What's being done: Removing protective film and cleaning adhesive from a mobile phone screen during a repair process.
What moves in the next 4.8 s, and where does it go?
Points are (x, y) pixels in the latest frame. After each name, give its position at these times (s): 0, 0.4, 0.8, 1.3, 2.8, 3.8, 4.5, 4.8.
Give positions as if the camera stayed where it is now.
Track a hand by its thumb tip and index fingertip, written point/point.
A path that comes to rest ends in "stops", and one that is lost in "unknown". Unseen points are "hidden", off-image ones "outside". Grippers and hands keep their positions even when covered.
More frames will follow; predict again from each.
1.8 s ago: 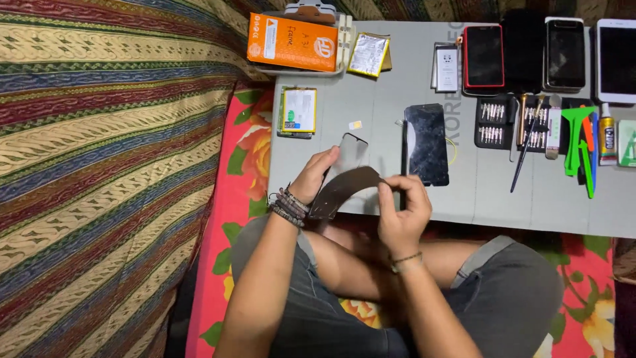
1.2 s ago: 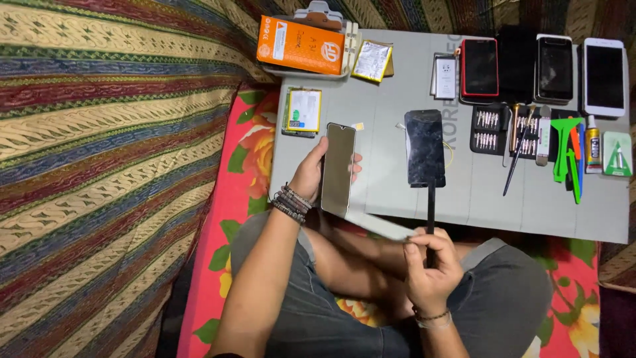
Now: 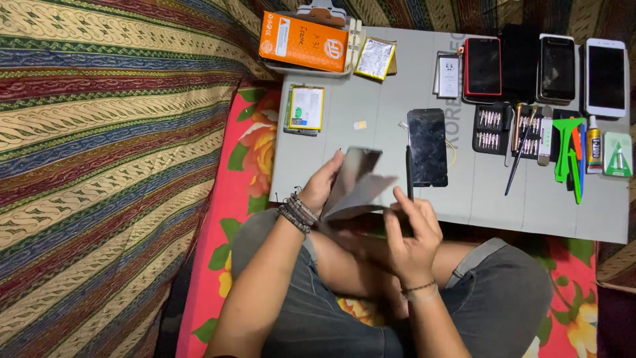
phone body with black frame: (350, 179) (358, 185) (343, 179) (331, 170) (345, 176) (351, 177) (351, 178) (343, 174)
layered screen film with gold backing: (362, 195) (356, 207) (359, 240) (356, 248) (362, 251) (362, 233) stops
black pry tool: (409, 183) (399, 172) (408, 222) (391, 255) (380, 178) (376, 157) (381, 156) (392, 164)
left hand: (328, 152)/(355, 159) (350, 169)/(369, 179) (329, 144)/(356, 151) (309, 138)/(340, 136) (318, 137)/(363, 154) (334, 149)/(350, 147) (330, 153)/(350, 158) (318, 141)/(362, 154)
right hand: (390, 210)/(396, 190) (384, 194)/(384, 180) (397, 253)/(392, 238) (381, 278)/(377, 266) (350, 218)/(368, 185) (335, 212)/(365, 163) (333, 211)/(368, 159) (342, 215)/(378, 168)

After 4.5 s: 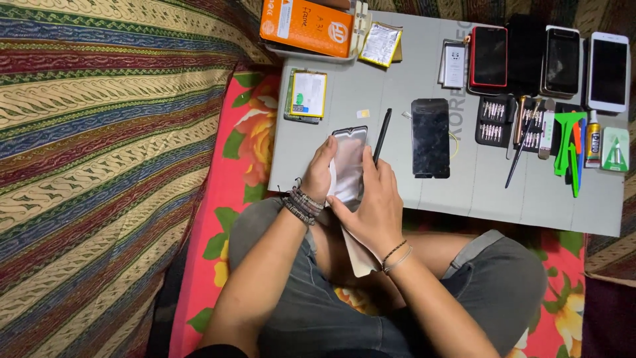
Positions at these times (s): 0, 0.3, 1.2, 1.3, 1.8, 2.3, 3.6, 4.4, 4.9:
phone body with black frame: (347, 167) (341, 162) (339, 160) (339, 160) (340, 160) (338, 157) (341, 162) stops
layered screen film with gold backing: (354, 221) (357, 219) (358, 231) (358, 224) (352, 196) (351, 189) (349, 198) (349, 204) (352, 204)
black pry tool: (381, 144) (392, 153) (371, 205) (377, 180) (373, 146) (373, 151) (382, 150) (362, 163) (388, 164)
left hand: (326, 140)/(346, 146) (316, 127)/(361, 142) (310, 126)/(350, 133) (310, 125)/(349, 133) (310, 131)/(350, 135) (319, 134)/(330, 123) (336, 125)/(340, 125) (326, 126)/(350, 129) (328, 128)/(332, 124)
right hand: (330, 200)/(368, 147) (340, 205)/(379, 157) (382, 253)/(363, 222) (367, 229)/(366, 195) (331, 198)/(366, 153) (339, 200)/(367, 157) (349, 185)/(375, 154) (343, 209)/(352, 169) (356, 208)/(371, 165)

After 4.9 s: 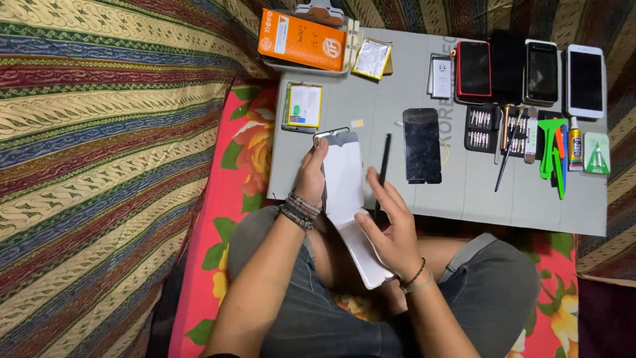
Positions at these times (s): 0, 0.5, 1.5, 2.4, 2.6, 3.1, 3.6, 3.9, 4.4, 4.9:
layered screen film with gold backing: (349, 211) (352, 213) (351, 213) (354, 205) (354, 202) (353, 194) (357, 218) (347, 244) stops
black pry tool: (383, 171) (386, 171) (378, 187) (400, 161) (393, 159) (394, 163) (395, 170) (386, 181) (381, 192) (371, 205)
left hand: (325, 138)/(328, 135) (325, 137)/(328, 135) (325, 144)/(330, 142) (330, 142)/(339, 139) (337, 148)/(347, 145) (345, 145)/(345, 141) (337, 150)/(338, 150) (312, 136)/(355, 149) (297, 132)/(345, 143) (292, 132)/(343, 141)
right hand: (354, 214)/(367, 172) (363, 212)/(371, 175) (363, 229)/(365, 197) (385, 187)/(391, 158) (377, 192)/(381, 160) (377, 197)/(383, 161) (407, 199)/(393, 173) (391, 214)/(378, 189) (362, 223)/(366, 198) (353, 230)/(358, 210)

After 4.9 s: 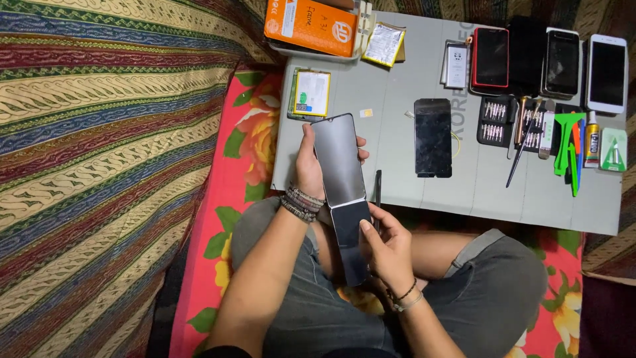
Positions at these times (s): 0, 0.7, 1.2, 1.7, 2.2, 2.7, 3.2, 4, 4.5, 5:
phone body with black frame: (339, 160) (337, 156) (339, 161) (345, 166) (334, 161) (331, 158) (322, 152) (324, 156) (330, 159) (335, 162)
layered screen film with gold backing: (352, 237) (356, 234) (370, 177) (345, 163) (334, 159) (332, 155) (323, 150) (326, 154) (334, 156) (345, 158)
black pry tool: (378, 199) (394, 202) (431, 181) (413, 162) (375, 209) (372, 221) (371, 214) (367, 216) (370, 218) (367, 205)
left hand: (299, 122)/(351, 132) (300, 122)/(345, 119) (306, 122)/(349, 134) (313, 123)/(353, 132) (301, 123)/(344, 123) (298, 123)/(339, 120) (283, 126)/(326, 114) (284, 129)/(325, 114) (291, 129)/(334, 123) (298, 129)/(343, 127)
right hand: (359, 225)/(364, 204) (374, 238)/(377, 211) (440, 211)/(414, 161) (403, 167)/(408, 152) (389, 233)/(385, 215) (389, 241)/(380, 222) (381, 233)/(374, 214) (370, 230)/(366, 212) (361, 220)/(366, 204) (371, 208)/(366, 202)

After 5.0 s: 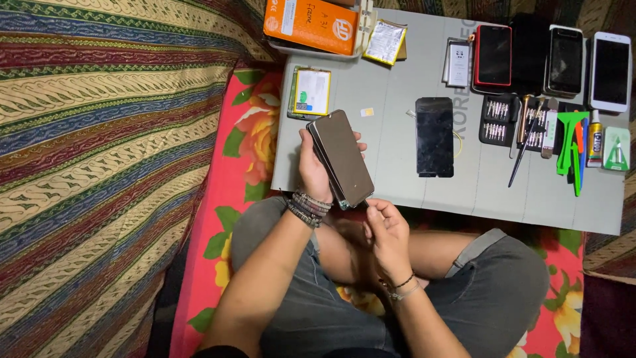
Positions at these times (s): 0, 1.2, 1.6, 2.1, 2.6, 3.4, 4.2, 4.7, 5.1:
phone body with black frame: (334, 162) (348, 166) (350, 167) (351, 166) (354, 165) (353, 165) (335, 160) (335, 162) (340, 163)
layered screen film with gold backing: (344, 158) (385, 150) (388, 155) (387, 155) (389, 154) (387, 152) (388, 161) (389, 159) (395, 156)
black pry tool: (367, 205) (384, 172) (392, 174) (395, 174) (398, 172) (395, 172) (404, 178) (403, 178) (409, 179)
left hand: (296, 129)/(342, 127) (318, 128)/(334, 118) (338, 130)/(337, 132) (340, 135)/(343, 130) (339, 136)/(345, 130) (337, 137)/(342, 126) (318, 132)/(320, 119) (328, 140)/(330, 121) (331, 141)/(334, 117)
right hand: (371, 208)/(366, 202) (400, 183)/(396, 211) (407, 183)/(407, 215) (408, 185)/(409, 213) (410, 186)/(409, 211) (407, 186)/(406, 213) (414, 189)/(413, 216) (414, 190)/(412, 212) (419, 195)/(416, 179)

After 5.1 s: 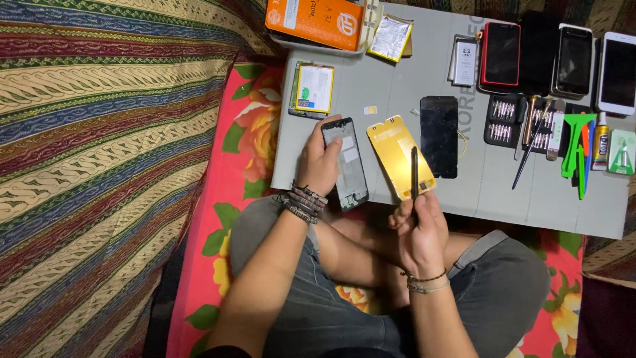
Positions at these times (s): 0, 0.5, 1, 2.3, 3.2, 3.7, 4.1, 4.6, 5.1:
black pry tool: (414, 180) (402, 183) (393, 186) (384, 173) (387, 173) (383, 170) (382, 164) (382, 162) (384, 158)
left hand: (337, 141)/(339, 117) (337, 141)/(331, 118) (351, 148)/(340, 123) (385, 182)/(364, 128) (384, 179)/(367, 127) (381, 179)/(366, 127) (381, 177)/(364, 127) (374, 176)/(364, 127) (373, 175)/(366, 127)
right hand: (424, 197)/(422, 181) (410, 205)/(406, 189) (390, 200)/(400, 177) (404, 202)/(389, 178) (404, 206)/(393, 172) (406, 193)/(391, 171) (401, 188)/(388, 167) (400, 185)/(387, 165) (402, 176)/(391, 165)

